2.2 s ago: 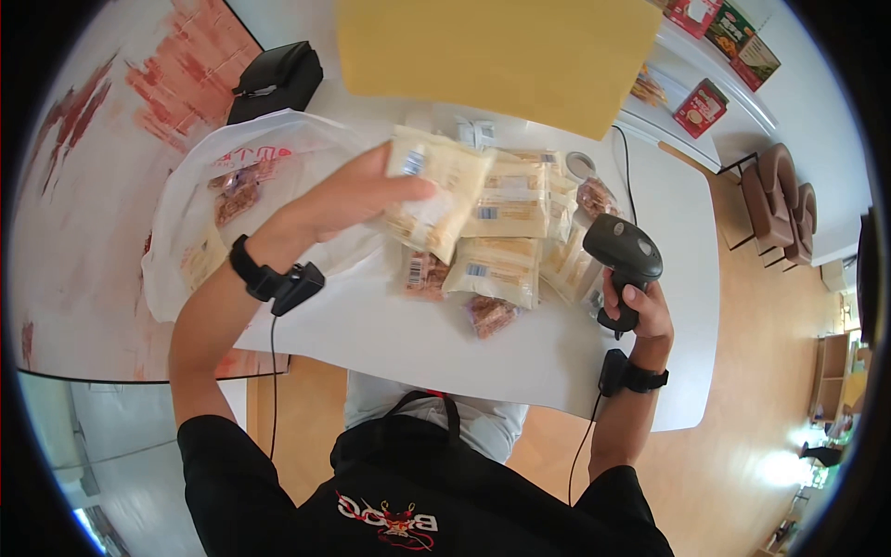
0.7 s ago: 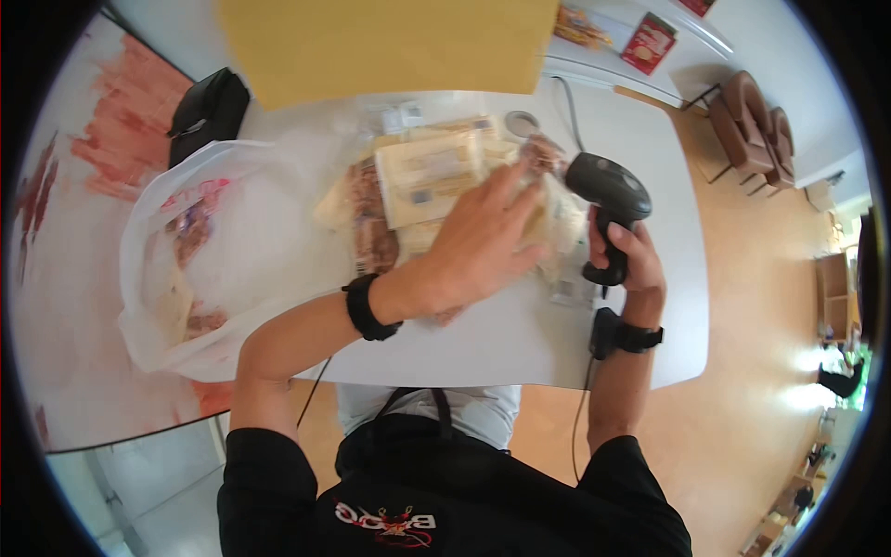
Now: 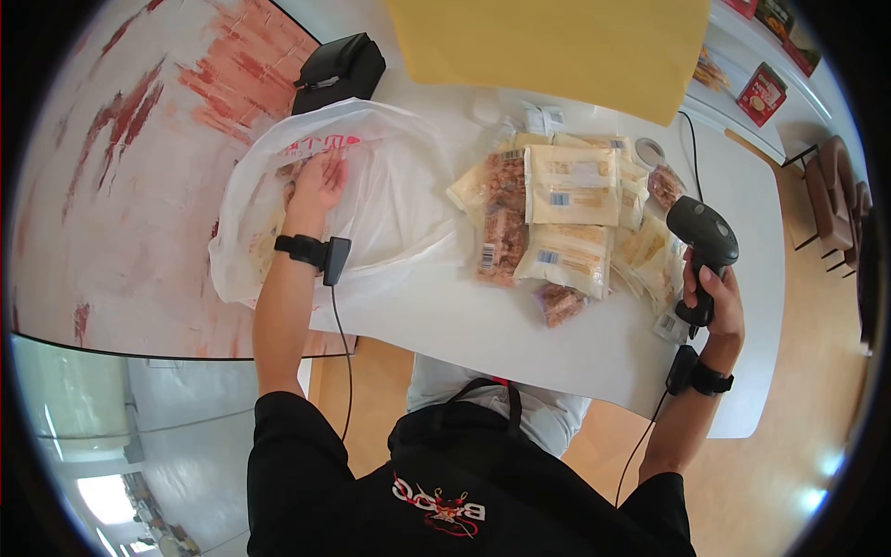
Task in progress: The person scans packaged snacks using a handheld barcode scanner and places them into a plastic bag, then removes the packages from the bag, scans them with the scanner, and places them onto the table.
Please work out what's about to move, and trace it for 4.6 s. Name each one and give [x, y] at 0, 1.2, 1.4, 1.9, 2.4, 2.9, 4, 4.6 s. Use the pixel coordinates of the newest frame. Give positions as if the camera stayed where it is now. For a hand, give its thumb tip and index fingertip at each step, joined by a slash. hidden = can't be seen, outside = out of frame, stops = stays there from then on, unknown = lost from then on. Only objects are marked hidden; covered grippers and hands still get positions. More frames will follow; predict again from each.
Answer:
black handheld barcode scanner: [704, 237] [705, 283] [745, 280] [730, 293] [669, 323] [708, 284] [676, 281] [664, 288]
clear packet of brown snacks: [294, 174] [426, 191] [477, 199] [575, 137] [630, 177] [523, 95] [483, 152] [465, 143]
left hand: [331, 149]/[333, 150] [368, 195]/[398, 189] [441, 187]/[461, 183] [574, 133]/[590, 114] [631, 189]/[633, 156] [520, 91]/[514, 70] [486, 121]/[466, 102] [428, 90]/[434, 84]
right hand: [703, 269]/[688, 253] [683, 318]/[689, 313] [716, 300]/[718, 297] [711, 326]/[729, 299] [638, 375]/[663, 336] [677, 324]/[701, 298] [651, 328]/[676, 304] [639, 331]/[662, 300]

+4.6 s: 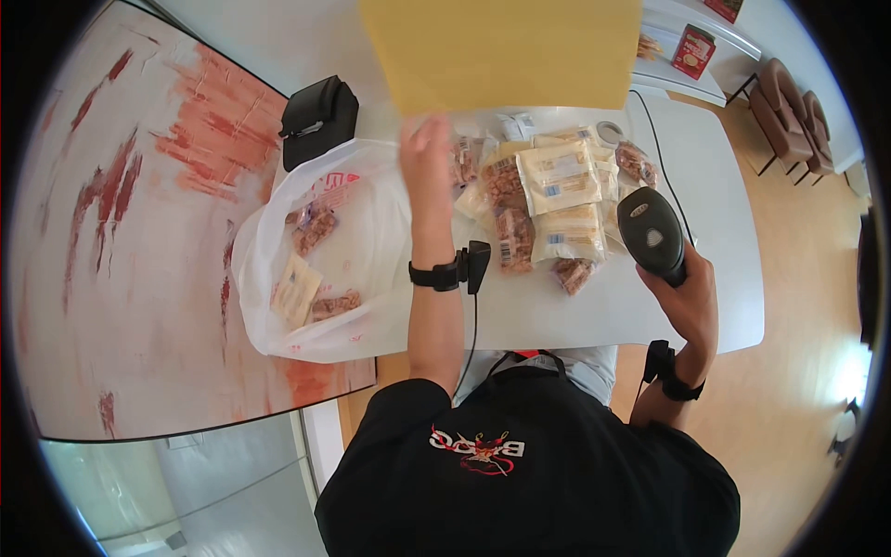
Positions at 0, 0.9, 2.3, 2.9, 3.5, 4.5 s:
black handheld barcode scanner: [653, 235] [635, 239] [702, 233] [684, 234] [661, 235] [662, 238]
clear packet of brown snacks: [316, 228] [310, 231] [546, 201] [616, 207] stops
left hand: [438, 123]/[435, 116] [323, 212]/[325, 210] [521, 228]/[541, 208] [501, 178]/[502, 170] [315, 208]/[319, 206] [295, 211]/[297, 204]
right hand: [644, 270]/[654, 244] [632, 271]/[641, 250] [679, 266]/[685, 255] [669, 264]/[677, 252] [649, 267]/[658, 253] [652, 272]/[660, 255]

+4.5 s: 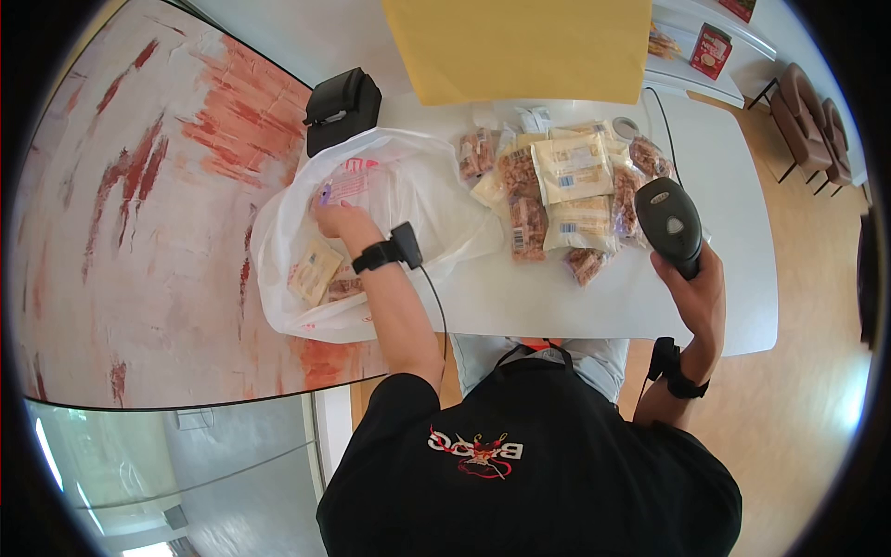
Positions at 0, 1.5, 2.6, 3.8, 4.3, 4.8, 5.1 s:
black handheld barcode scanner: [670, 226] [697, 232] [661, 223] [643, 249] [633, 244] [636, 244] [627, 240]
clear packet of brown snacks: [327, 199] [612, 165] stops
clear packet of brown snacks: [344, 285] [344, 285] [356, 284] [549, 210] [474, 171] [497, 132] [497, 132]
left hand: [317, 194]/[319, 188] [590, 162]/[596, 162] [356, 287]/[361, 267] [562, 218]/[556, 191] [479, 169]/[468, 156] [417, 162]/[418, 159] [328, 246]/[337, 236]
right hand: [659, 258]/[668, 242] [687, 261]/[697, 241] [653, 252]/[662, 236] [639, 290]/[643, 261] [630, 283]/[640, 257] [632, 284]/[641, 255] [626, 275]/[633, 251]

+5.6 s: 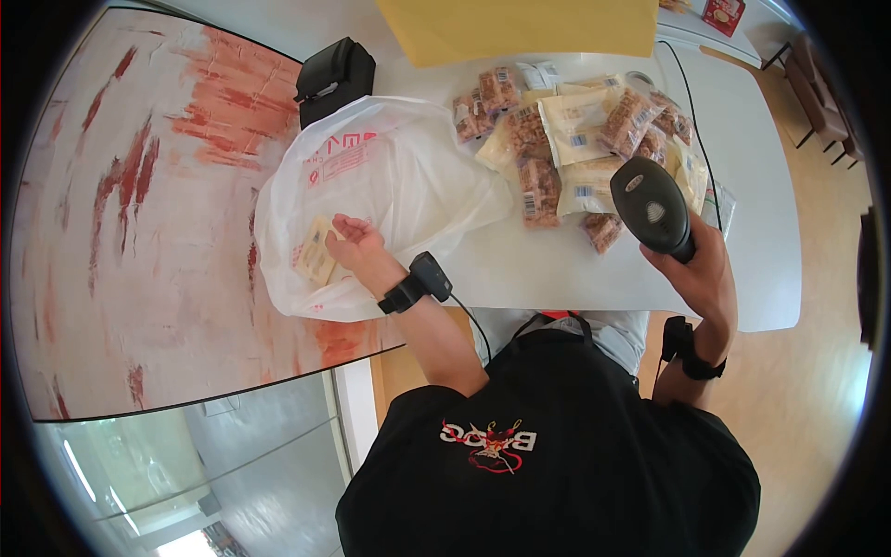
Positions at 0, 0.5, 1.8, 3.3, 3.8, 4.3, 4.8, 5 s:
black handheld barcode scanner: [651, 207] [647, 208] [647, 210] [639, 215] [644, 212] [626, 249] [641, 241] [650, 236]
cream snack packet: [316, 249] [315, 249] [336, 245] [335, 238] [358, 196] [520, 176] [478, 194] [456, 202]
left hand: [326, 232]/[334, 223] [330, 232]/[334, 225] [333, 233]/[340, 225] [354, 217]/[356, 220] [363, 204]/[363, 201] [467, 194]/[467, 194] [445, 216]/[456, 195] [433, 225]/[435, 202]
right hand: [649, 250]/[658, 217] [645, 250]/[654, 219] [646, 253]/[654, 222] [638, 256]/[647, 225] [641, 255]/[650, 223] [638, 296]/[638, 252] [652, 285]/[658, 247] [658, 279]/[666, 248]

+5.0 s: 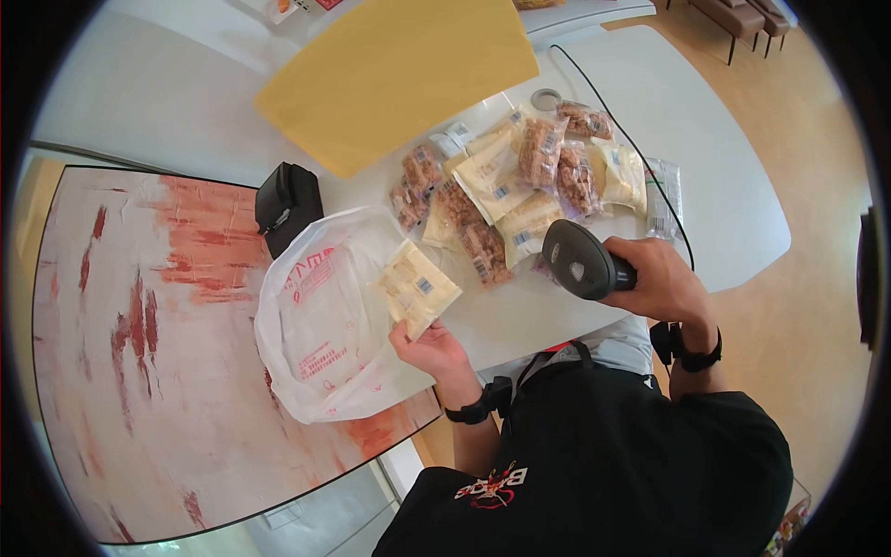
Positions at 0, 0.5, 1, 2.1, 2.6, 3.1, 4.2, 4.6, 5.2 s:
black handheld barcode scanner: [585, 260] [597, 262] [601, 252] [669, 249] [646, 244] [613, 258] [591, 257] stops
clear packet of brown snacks: [542, 152] [542, 152] [542, 152] [529, 137] [485, 180] [476, 252] [318, 302] stops
cream snack packet: [418, 288] [448, 198] [444, 213] [444, 213] [444, 213] [444, 213] [444, 213] [444, 213] [447, 221]
left hand: [399, 320]/[397, 297] [435, 228]/[421, 220] [449, 230]/[438, 220] [547, 152]/[516, 138] [493, 164]/[488, 166] [472, 241]/[482, 218] [361, 260]/[357, 251] [436, 223]/[425, 217] [441, 233]/[437, 216]
right hand: [607, 297]/[605, 264] [619, 297]/[620, 264] [615, 289]/[621, 261] [671, 282]/[681, 260] [647, 281]/[655, 256] [612, 304]/[616, 277] [595, 300]/[600, 271] stops

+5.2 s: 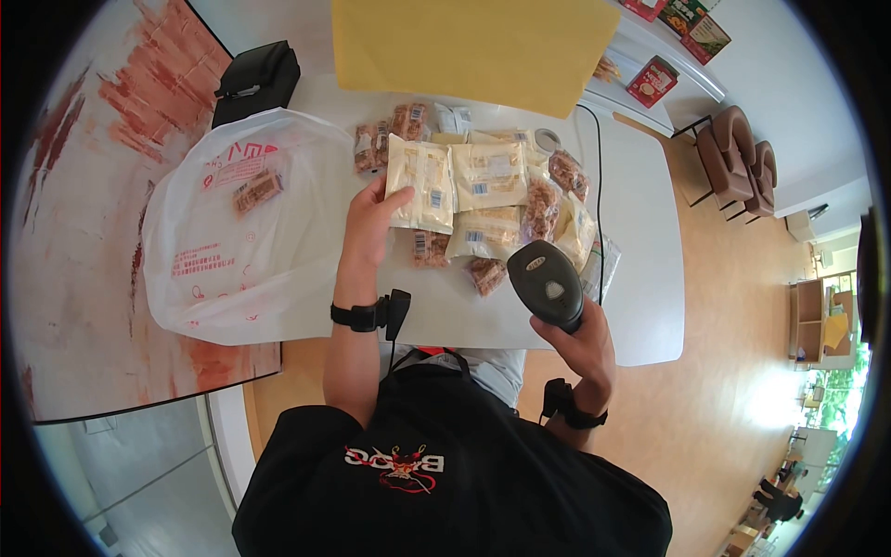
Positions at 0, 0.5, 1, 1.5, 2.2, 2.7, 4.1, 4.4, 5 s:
black handheld barcode scanner: [546, 284] [540, 291] [533, 293] [538, 287] [541, 284] [530, 267] [515, 280] [514, 278] [535, 264]
cream snack packet: [490, 175] [490, 175] [490, 175] [490, 175] [490, 175] [490, 175] [490, 175] [490, 175] [469, 187]
cream snack packet: [420, 184] [399, 189] [397, 200] [236, 227] stops
clear packet of brown snacks: [430, 246] [430, 246] [430, 246] [430, 246] [433, 233] [411, 216] [245, 179] stops
left hand: [411, 191]/[410, 175] [381, 195]/[383, 179] [392, 211]/[396, 195] [247, 220]/[251, 213] [434, 231]/[401, 207] [402, 202]/[406, 196] [237, 183]/[245, 173] [375, 162]/[382, 159] [450, 193]/[455, 173]
right hand: [535, 321]/[545, 297] [529, 329]/[540, 301] [523, 333]/[532, 300] [529, 326]/[538, 299] [530, 323]/[540, 296] [520, 303]/[526, 286] [509, 320]/[516, 296] [507, 319]/[514, 295] [521, 301]/[527, 294]

